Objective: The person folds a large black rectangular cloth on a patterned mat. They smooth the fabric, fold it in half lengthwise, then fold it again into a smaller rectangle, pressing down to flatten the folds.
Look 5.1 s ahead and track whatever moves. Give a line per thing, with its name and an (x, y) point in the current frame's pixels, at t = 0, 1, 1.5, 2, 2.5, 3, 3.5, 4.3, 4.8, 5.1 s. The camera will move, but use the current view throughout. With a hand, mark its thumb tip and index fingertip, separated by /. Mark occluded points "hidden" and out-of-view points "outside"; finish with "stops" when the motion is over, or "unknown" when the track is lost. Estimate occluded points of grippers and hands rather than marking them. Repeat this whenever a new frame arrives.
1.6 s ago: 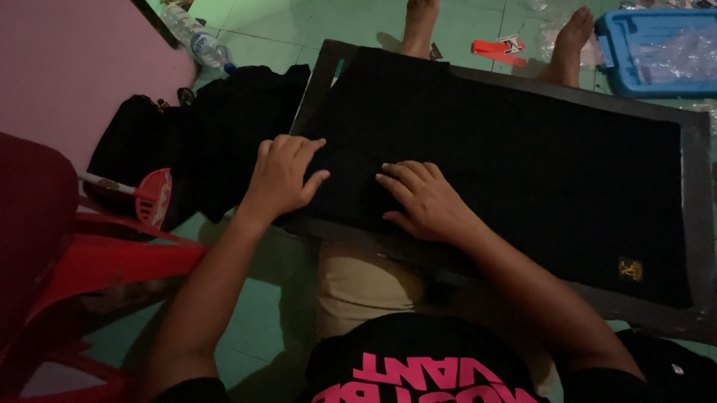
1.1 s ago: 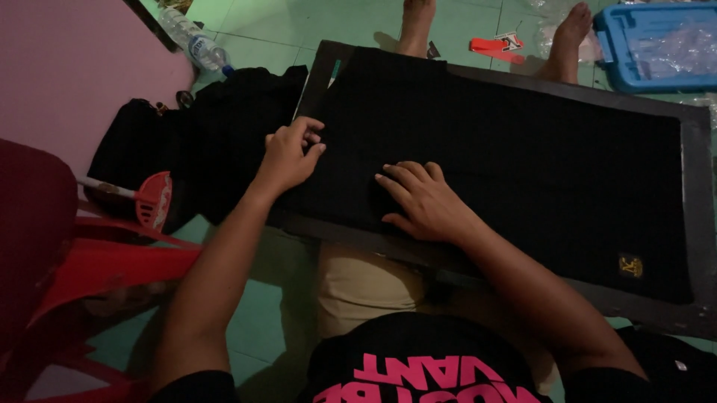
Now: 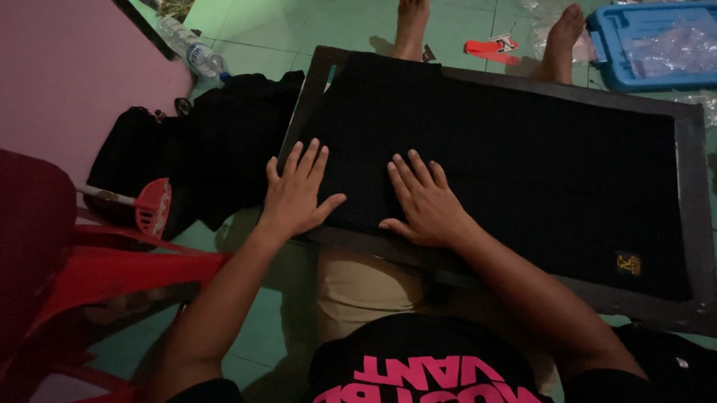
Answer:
black T-shirt with gold label: (482, 171) (452, 165) (467, 165) (466, 159) (462, 158) (468, 164) (482, 173) (467, 198) stops
left hand: (345, 195)/(325, 150) (508, 148)/(502, 96) (511, 130)/(501, 80) (521, 141)/(516, 94) (479, 54)/(479, 35) (450, 67)/(433, 68) (437, 91)/(434, 82) (403, 201)/(415, 191) (406, 208)/(418, 192) (411, 214)/(423, 197)
right hand: (382, 225)/(391, 167) (611, 138)/(623, 110) (615, 136)/(644, 94) (610, 136)/(642, 93) (663, 108)/(665, 87) (686, 110)/(677, 104) outside (686, 266)/(677, 249) (682, 258)/(679, 251) (674, 248)/(693, 240)

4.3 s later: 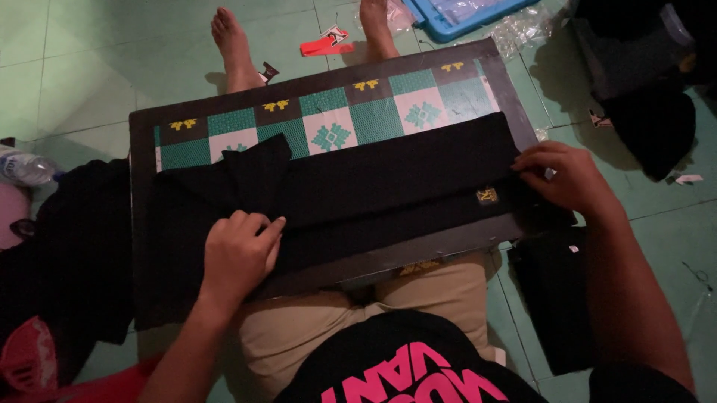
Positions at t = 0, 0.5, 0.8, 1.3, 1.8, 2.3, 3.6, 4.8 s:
black T-shirt with gold label: (334, 204) (337, 201) (335, 199) (340, 199) (345, 206) (345, 206) (347, 202) (348, 200)
left hand: (275, 234)/(281, 221) (282, 239)/(286, 219) (286, 244)/(289, 223) (169, 215)/(166, 200) (160, 192)/(162, 184) (161, 190)/(161, 185) (161, 190)/(159, 185) (151, 197)/(149, 188)
right hand: (527, 179)/(516, 168) (519, 174)/(517, 169) (513, 168)/(523, 155) (294, 152)/(314, 133) (258, 153)/(264, 143) (264, 153)/(272, 141) (212, 319)/(198, 309) (216, 338)/(214, 331)

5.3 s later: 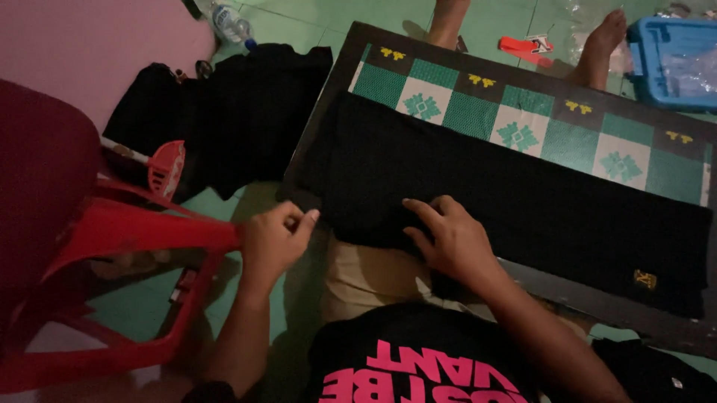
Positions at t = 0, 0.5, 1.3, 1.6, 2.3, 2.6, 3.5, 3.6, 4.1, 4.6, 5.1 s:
black T-shirt with gold label: (504, 204) (500, 201) (532, 203) (500, 220) (525, 199) (523, 201) (507, 203) (509, 200) (509, 202) (508, 201) (525, 201)
left hand: (315, 215)/(305, 221) (337, 232)/(331, 238) (320, 235)/(305, 246) (370, 161)/(364, 119) (374, 154)/(356, 99) (354, 150)/(342, 105) (380, 249)/(365, 225) (354, 232)/(362, 226) (316, 236)/(333, 230) (321, 238)/(325, 231) (381, 164)/(375, 98)
right hand: (411, 232)/(407, 202) (420, 226)/(416, 214) (448, 208)/(447, 192) (435, 190)/(447, 124) (420, 202)/(440, 129) (424, 204)/(442, 135) (410, 251)/(408, 241) (410, 247)/(411, 240) (413, 250)/(415, 243) (410, 266)/(409, 256) (420, 200)/(444, 127)

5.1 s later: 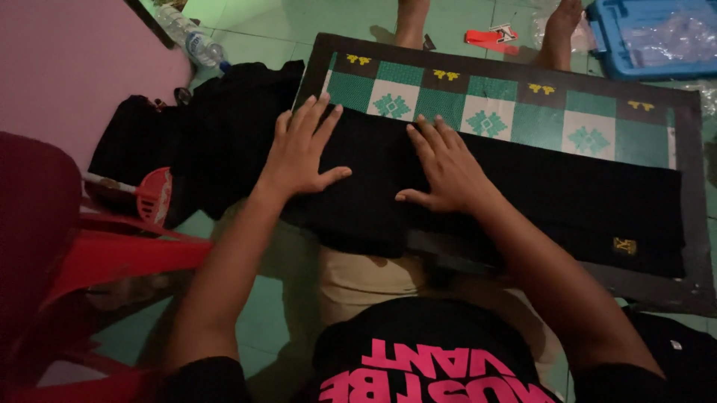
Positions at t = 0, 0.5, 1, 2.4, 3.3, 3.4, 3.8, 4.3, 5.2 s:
black T-shirt with gold label: (495, 188) (493, 188) (466, 184) (459, 190) (454, 191) (455, 191) (449, 188) (464, 194) (470, 191)
left hand: (355, 169)/(340, 107) (379, 161)/(365, 106) (412, 197)/(404, 130) (552, 213)/(548, 157) (552, 214)/(547, 156) (552, 214)/(546, 155) (547, 207)/(533, 153) (406, 156)/(392, 119) (348, 158)/(335, 111)
right hand: (396, 200)/(410, 127) (397, 203)/(421, 125) (559, 206)/(593, 146) (596, 228)/(624, 169) (615, 224)/(658, 170) (599, 223)/(643, 166) (572, 218)/(613, 167) (446, 204)/(466, 143) (350, 198)/(366, 127)

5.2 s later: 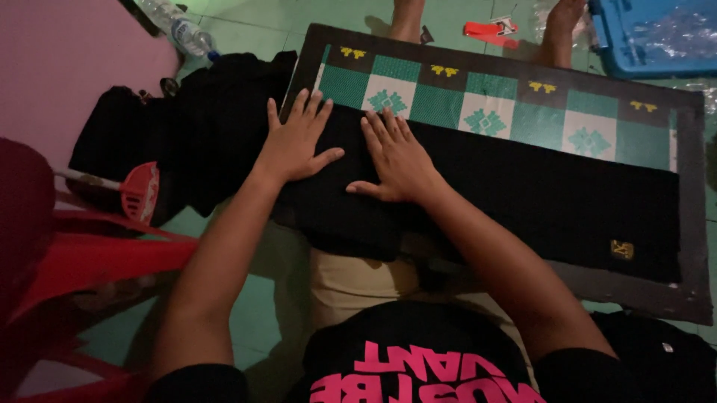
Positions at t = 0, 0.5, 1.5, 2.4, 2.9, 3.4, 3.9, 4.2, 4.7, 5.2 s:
left hand: (345, 152)/(331, 103) (338, 240)/(329, 228) (303, 174)/(300, 173) (323, 115)/(309, 117) (323, 114)/(312, 114) (327, 114)/(312, 113) (343, 175)/(330, 124) (348, 173)/(328, 121) (367, 170)/(358, 121) (368, 171)/(358, 120)
right hand: (346, 194)/(363, 120) (388, 246)/(384, 234) (416, 188)/(406, 184) (399, 148)/(391, 124) (397, 150)/(390, 124) (398, 153)/(395, 126) (376, 186)/(386, 134) (375, 188)/(384, 132) (353, 203)/(365, 140) (351, 204)/(365, 138)

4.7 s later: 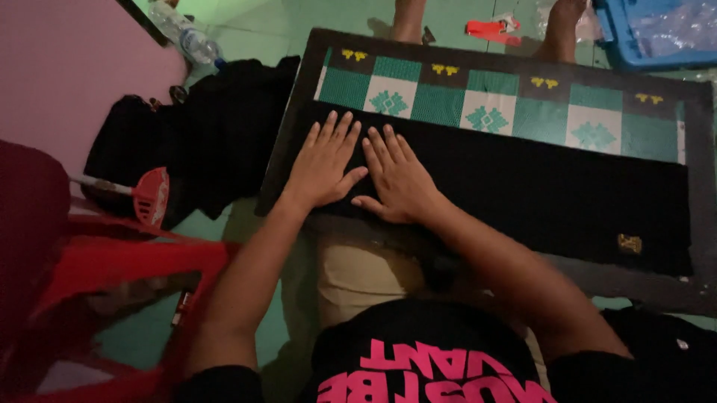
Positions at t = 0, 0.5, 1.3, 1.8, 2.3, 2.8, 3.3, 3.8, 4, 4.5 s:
left hand: (368, 172)/(358, 124) (369, 173)/(358, 123) (353, 183)/(339, 131) (351, 182)/(337, 131) (368, 167)/(363, 128) (368, 169)/(363, 128) (370, 166)/(369, 124) (509, 195)/(519, 143) (509, 204)/(514, 148) (607, 221)/(625, 170)
right hand: (354, 205)/(365, 142) (353, 206)/(365, 141) (351, 208)/(366, 141) (352, 205)/(364, 142) (372, 180)/(382, 128) (372, 180)/(387, 126) (555, 182)/(566, 149) (620, 227)/(666, 175) (597, 238)/(645, 184) (671, 223)/(700, 206)

